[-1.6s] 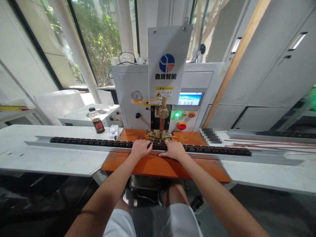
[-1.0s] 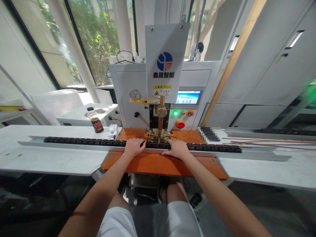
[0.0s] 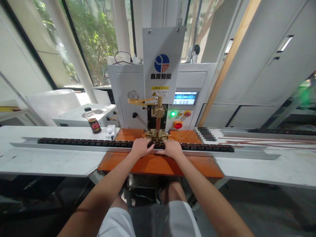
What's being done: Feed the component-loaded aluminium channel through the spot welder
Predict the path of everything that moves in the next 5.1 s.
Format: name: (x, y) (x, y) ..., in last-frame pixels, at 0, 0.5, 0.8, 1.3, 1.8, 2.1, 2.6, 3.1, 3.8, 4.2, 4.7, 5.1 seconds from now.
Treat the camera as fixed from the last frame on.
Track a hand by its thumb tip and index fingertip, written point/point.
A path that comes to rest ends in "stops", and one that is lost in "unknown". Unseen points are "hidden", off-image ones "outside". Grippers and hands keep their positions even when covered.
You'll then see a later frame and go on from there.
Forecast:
long aluminium channel loaded with black components: (140, 147) (140, 148) (139, 147) (136, 147) (130, 147) (128, 146) (125, 147) (123, 147) (121, 147) (117, 146) stops
left hand: (154, 144)/(150, 142) (154, 145)/(149, 144) (154, 145)/(148, 144) (149, 145)/(145, 143) (147, 145)/(143, 143) (145, 145)/(141, 143) (149, 145)/(145, 143) (152, 144)/(149, 144) (151, 144)/(148, 145) (148, 144)/(145, 144) (148, 144)/(145, 144) (152, 143)/(148, 142)
right hand: (156, 152)/(164, 144) (155, 151)/(164, 144) (155, 152)/(164, 144) (151, 152)/(160, 142) (163, 154)/(170, 143) (162, 152)/(170, 144) (158, 151)/(166, 144) (155, 152)/(163, 144) (163, 153)/(169, 143) (164, 154)/(171, 144) (162, 152)/(169, 144) (160, 152)/(167, 144)

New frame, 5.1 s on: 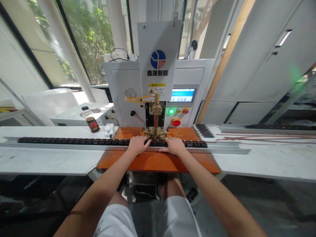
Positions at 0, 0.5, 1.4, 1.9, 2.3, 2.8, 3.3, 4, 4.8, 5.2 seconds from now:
long aluminium channel loaded with black components: (113, 145) (110, 144) (104, 145) (103, 145) (101, 144) (98, 144) (92, 144) (90, 144) (85, 144) (82, 144)
left hand: (151, 141)/(147, 140) (148, 141)/(145, 142) (143, 141)/(142, 142) (142, 141)/(140, 142) (141, 140)/(139, 141) (146, 141)/(141, 141) (153, 142)/(149, 142) (150, 141)/(149, 142) (144, 141)/(143, 142) (142, 141)/(140, 142)
right hand: (158, 149)/(166, 141) (154, 150)/(162, 142) (164, 151)/(170, 141) (162, 149)/(170, 142) (161, 149)/(168, 142) (158, 149)/(166, 142) (151, 149)/(160, 142) (157, 152)/(163, 140) (160, 150)/(166, 141) (158, 149)/(166, 142)

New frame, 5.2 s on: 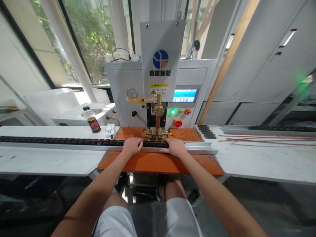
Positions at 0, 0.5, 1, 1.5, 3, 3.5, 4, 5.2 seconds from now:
long aluminium channel loaded with black components: (83, 144) (78, 144) (77, 144) (76, 143) (70, 144) stops
left hand: (143, 142)/(141, 143) (150, 142)/(147, 142) (149, 142)/(147, 143) (146, 141)/(144, 144) (150, 143)/(146, 144) stops
right hand: (159, 149)/(167, 143) (154, 150)/(163, 144) (154, 152)/(162, 141) (161, 151)/(168, 142) (178, 130)/(184, 135) unknown

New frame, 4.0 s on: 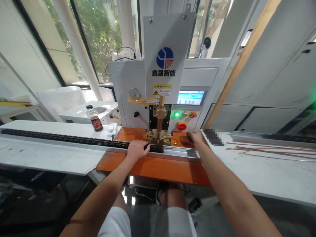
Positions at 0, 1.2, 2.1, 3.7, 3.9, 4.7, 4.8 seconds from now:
short thin metal strip: (188, 134) (178, 137) (184, 140) (164, 151) (164, 152) (162, 147) (163, 147)
left hand: (150, 145)/(147, 145) (150, 145)/(147, 145) (151, 145)/(147, 145) (143, 148)/(137, 146) unknown
right hand: (186, 131)/(187, 134) (182, 136)/(184, 137) (177, 137)/(178, 142) (169, 146)/(170, 146) (169, 143)/(170, 144) (169, 140)/(169, 140) (170, 139)/(171, 139)

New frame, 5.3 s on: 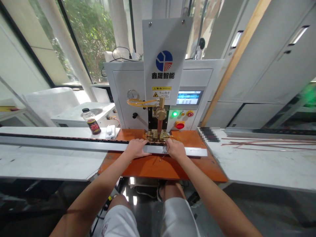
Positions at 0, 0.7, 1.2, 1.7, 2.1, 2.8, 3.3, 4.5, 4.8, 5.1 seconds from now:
long aluminium channel loaded with black components: (72, 143) (72, 142) (71, 142) (69, 141) (70, 141) (68, 142) stops
short thin metal strip: (164, 147) (163, 146) (163, 146) (165, 145) (163, 144) (167, 139) stops
left hand: (151, 155)/(148, 143) (151, 153)/(147, 142) (153, 152)/(147, 144) (153, 152)/(146, 144) (153, 152)/(146, 144) (152, 152)/(145, 144) (152, 152)/(145, 144) (140, 134)/(139, 137) (141, 139)/(137, 143) (141, 139)/(138, 142)
right hand: (167, 143)/(168, 144) (165, 139)/(166, 140) (165, 139)/(166, 140) (166, 139)/(166, 139) (165, 139)/(166, 139) stops

